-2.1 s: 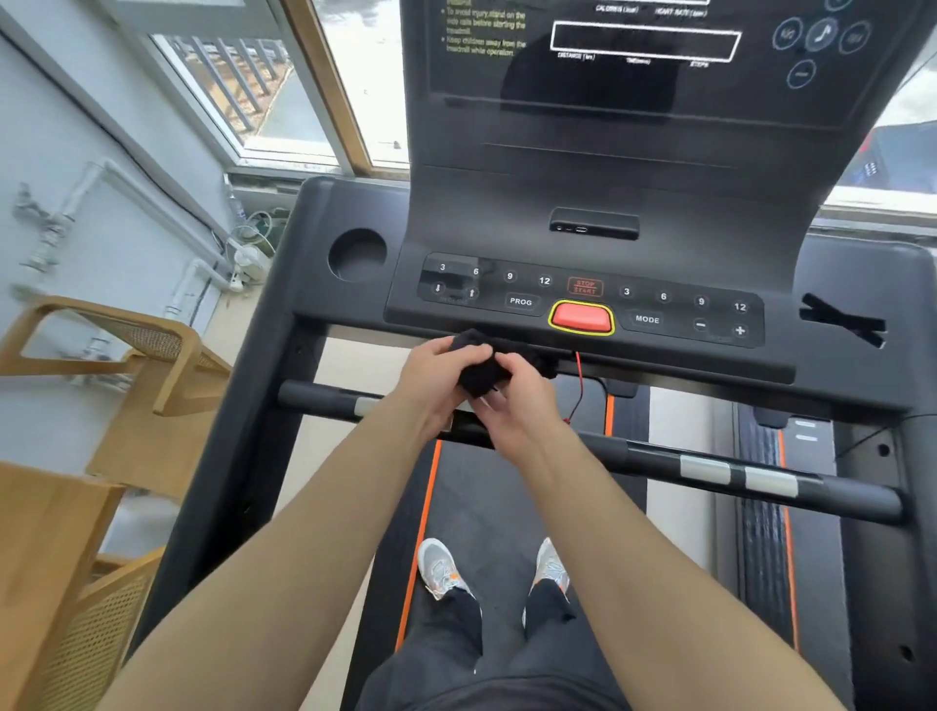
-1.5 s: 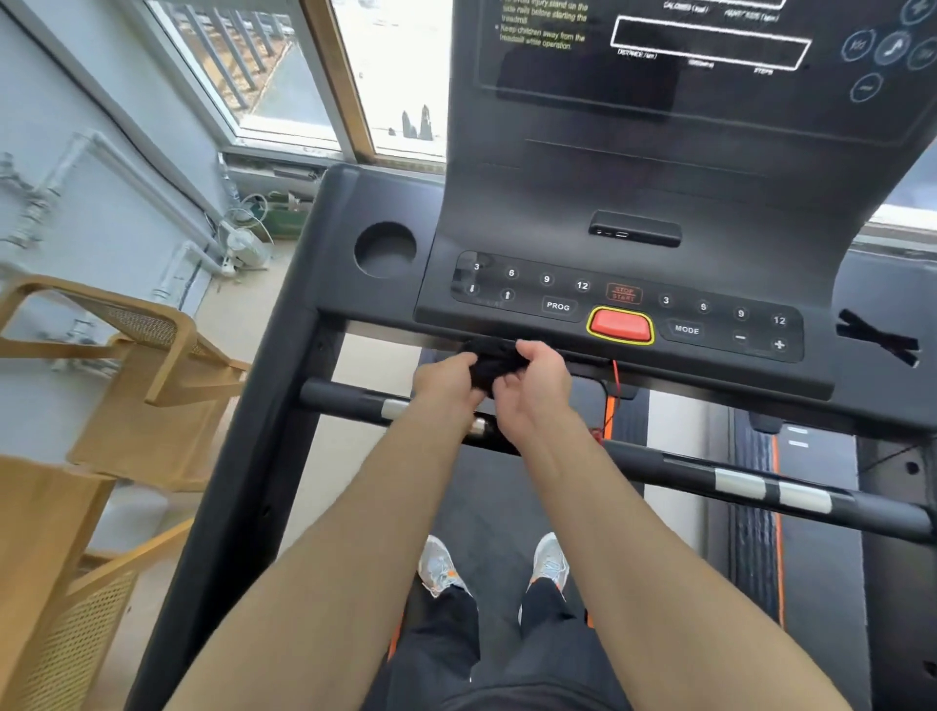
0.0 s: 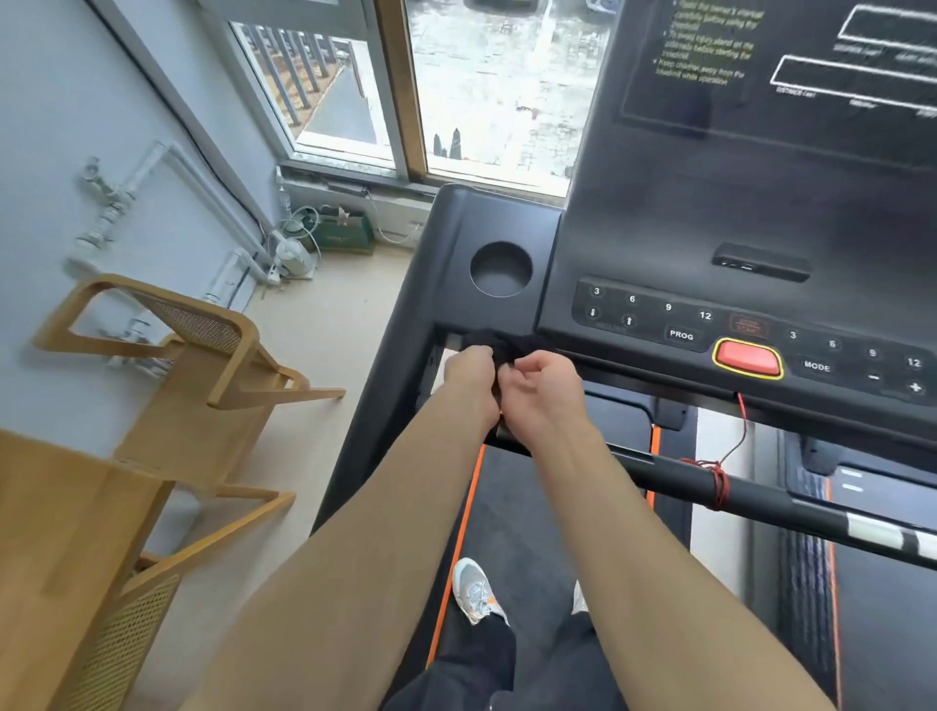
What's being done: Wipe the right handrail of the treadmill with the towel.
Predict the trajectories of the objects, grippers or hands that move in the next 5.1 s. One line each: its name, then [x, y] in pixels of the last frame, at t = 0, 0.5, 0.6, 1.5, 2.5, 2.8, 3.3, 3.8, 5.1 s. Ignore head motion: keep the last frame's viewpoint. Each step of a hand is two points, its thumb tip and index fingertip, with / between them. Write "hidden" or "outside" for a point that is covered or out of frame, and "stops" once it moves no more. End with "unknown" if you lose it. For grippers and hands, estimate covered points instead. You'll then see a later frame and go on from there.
black towel: [490, 347] [453, 333] [458, 333] [822, 395] outside outside outside outside outside
left hand: [493, 361]/[500, 357] [460, 353]/[476, 352] [459, 349]/[476, 349] [823, 340]/[761, 378] outside outside outside outside outside
right hand: [509, 376]/[533, 378] [459, 361]/[458, 350] [460, 357]/[462, 345] [885, 390]/[889, 388] outside outside outside outside outside

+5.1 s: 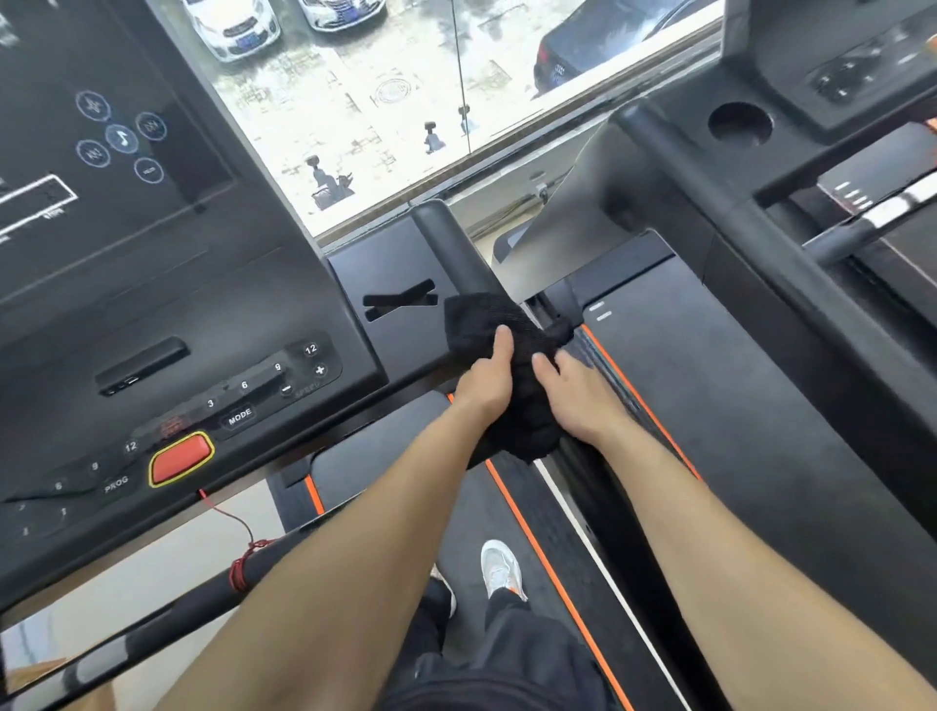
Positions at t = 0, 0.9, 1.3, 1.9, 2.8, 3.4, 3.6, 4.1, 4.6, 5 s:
black towel: [515, 367] [598, 468] [558, 482] [603, 488] [594, 476] [640, 553] [610, 511] [668, 601] outside [729, 665]
left hand: [509, 321]/[509, 371] [557, 438]/[547, 409] [608, 558]/[582, 527] [544, 448]/[537, 424] [544, 425]/[545, 411] [583, 499]/[585, 481] [560, 458]/[577, 455] [627, 562]/[604, 525] outside/[695, 674] [677, 617]/[641, 591]
right hand: [538, 352]/[539, 375] [624, 507]/[673, 474] [583, 454]/[594, 435] [582, 427]/[563, 421] [569, 412]/[548, 424] [632, 492]/[601, 502] [609, 465]/[571, 457] [674, 542]/[638, 529] outside [715, 621]/[685, 638]

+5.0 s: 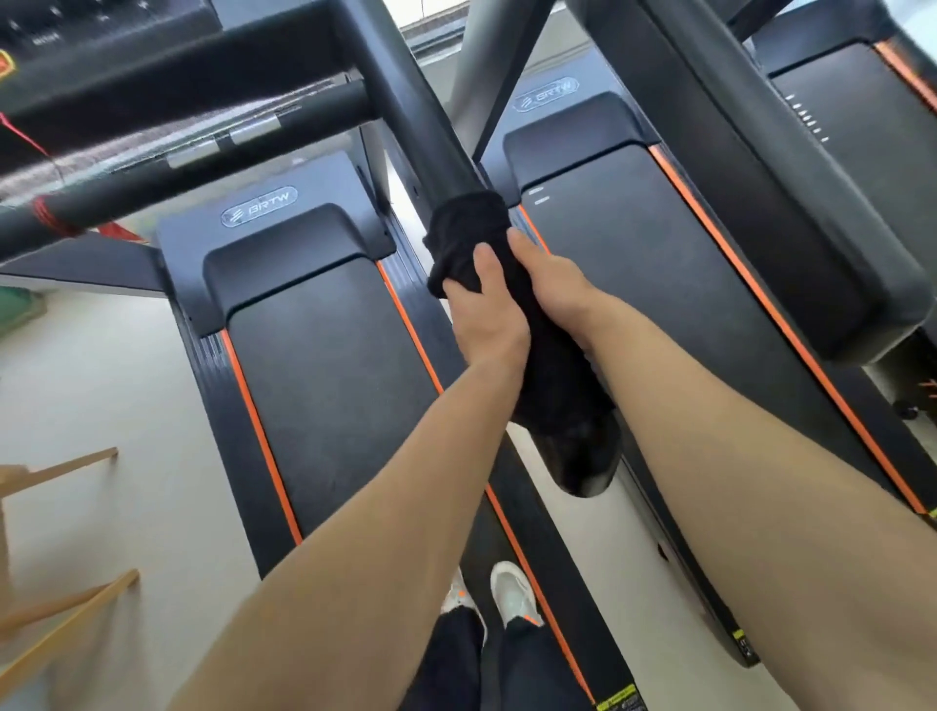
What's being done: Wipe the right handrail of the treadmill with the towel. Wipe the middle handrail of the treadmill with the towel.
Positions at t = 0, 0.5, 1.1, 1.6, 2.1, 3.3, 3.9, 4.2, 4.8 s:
black towel: [527, 308] [568, 410] [563, 403] [565, 417] [558, 427] outside outside outside outside
left hand: [479, 250]/[467, 271] [552, 417]/[531, 386] [523, 414]/[556, 406] [555, 449]/[520, 421] [588, 468]/[553, 436] outside outside outside outside
right hand: [506, 233]/[486, 272] [585, 403]/[560, 388] [588, 461]/[611, 411] [613, 420]/[590, 389] [613, 413]/[582, 389] outside outside outside outside

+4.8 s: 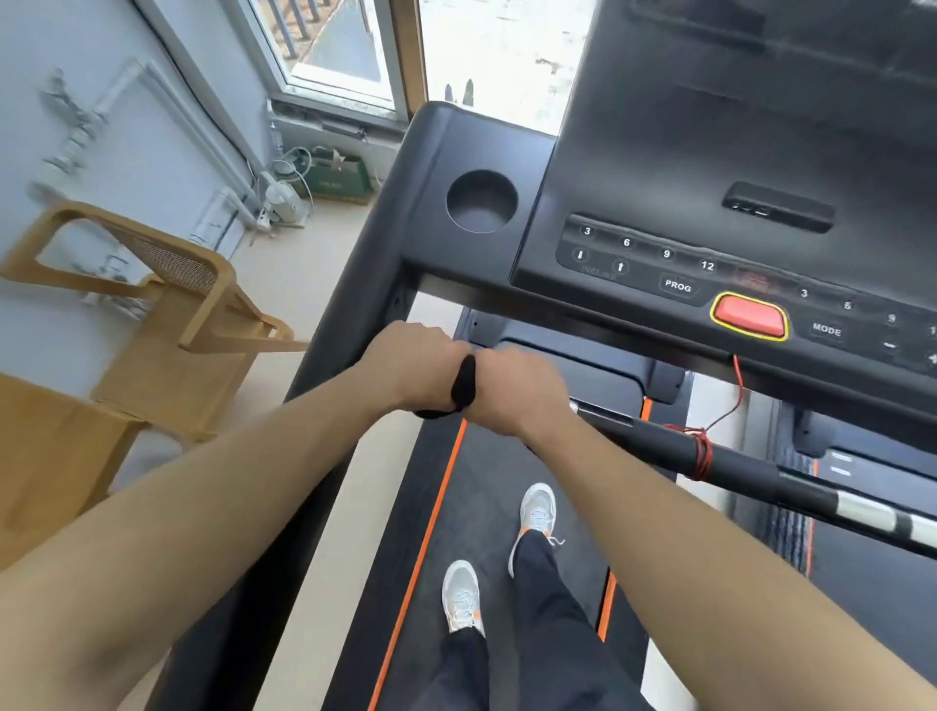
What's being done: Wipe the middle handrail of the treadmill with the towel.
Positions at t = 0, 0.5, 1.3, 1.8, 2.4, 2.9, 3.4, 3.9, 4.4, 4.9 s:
black towel: [463, 384] [462, 421] [496, 415] [530, 447] [582, 458] [511, 380] [607, 429] [592, 471] [614, 423] [622, 435]
left hand: [450, 382]/[447, 369] [444, 411]/[446, 393] [475, 415]/[477, 394] [506, 437]/[508, 419] [566, 450]/[563, 425] [581, 426]/[586, 411] [592, 431]/[591, 419] [603, 469]/[600, 444] [578, 443]/[601, 406] [601, 421]/[615, 376]
right hand: [484, 398]/[485, 387] [462, 415]/[471, 396] [513, 422]/[528, 411] [537, 443]/[544, 434] [609, 467]/[606, 448] [624, 440]/[619, 423] [622, 443]/[623, 428] [622, 469]/[617, 451] [609, 493]/[633, 423] [637, 488]/[647, 443]

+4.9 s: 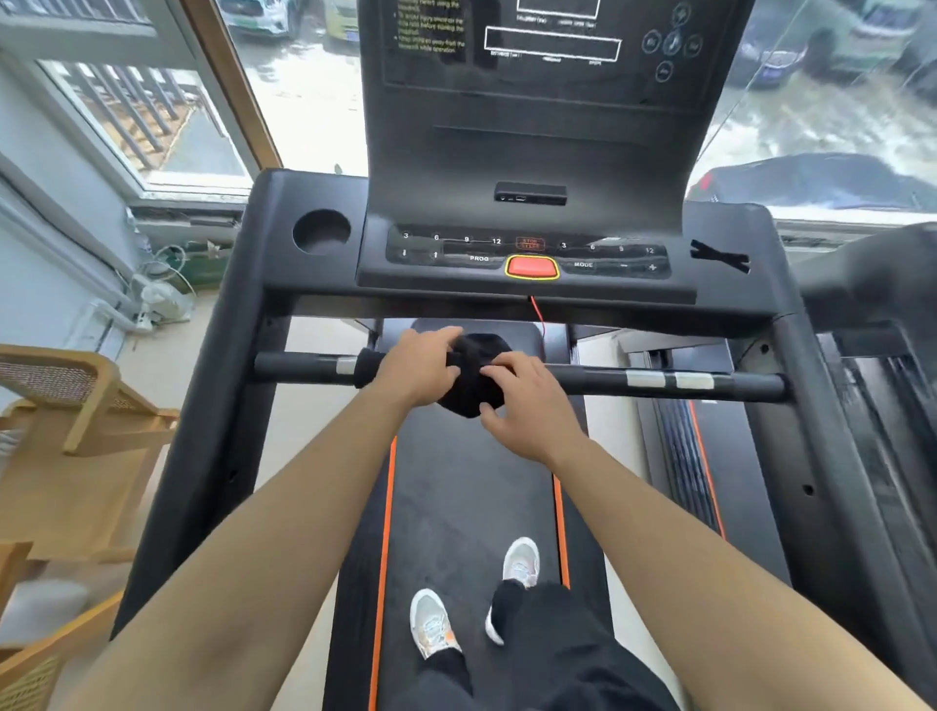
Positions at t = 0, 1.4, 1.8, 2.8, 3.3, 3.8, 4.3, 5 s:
black towel: [468, 374] [642, 376] [610, 393] [602, 401] [613, 385] [634, 386] [654, 389] [678, 390]
left hand: [451, 368]/[456, 335] [590, 356]/[597, 334] [593, 407]/[589, 372] [594, 406]/[586, 392] [598, 397]/[592, 381] [624, 393]/[617, 373] [642, 396]/[634, 379] [663, 397]/[654, 379]
right hand: [486, 406]/[487, 374] [699, 342]/[679, 342] [625, 409]/[627, 380] [619, 407]/[619, 393] [635, 397]/[636, 380] [648, 398]/[653, 381] [667, 405]/[675, 387] [698, 402]/[703, 390]

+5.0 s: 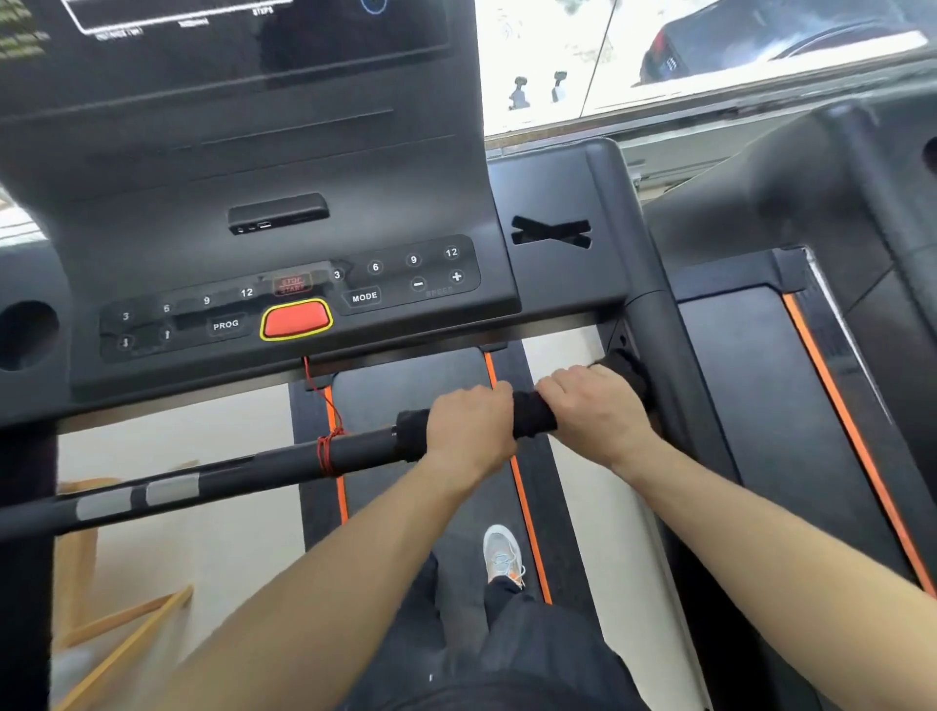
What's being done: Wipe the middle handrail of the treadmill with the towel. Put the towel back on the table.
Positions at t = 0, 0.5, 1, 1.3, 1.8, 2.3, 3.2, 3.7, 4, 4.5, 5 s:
black towel: [530, 412] [531, 433] [529, 450] [553, 407] [538, 455] [548, 408] outside outside outside hidden hidden
left hand: [509, 429]/[498, 407] [532, 447]/[517, 430] [545, 446]/[537, 442] [547, 424]/[528, 412] [557, 446]/[545, 438] [524, 425]/[528, 406] outside outside outside unknown
right hand: [560, 416]/[559, 407] [567, 434]/[569, 412] [574, 435]/[576, 420] [579, 394]/[575, 398] [573, 437]/[573, 423] [580, 423]/[570, 400] [424, 676]/[430, 674] outside outside unknown

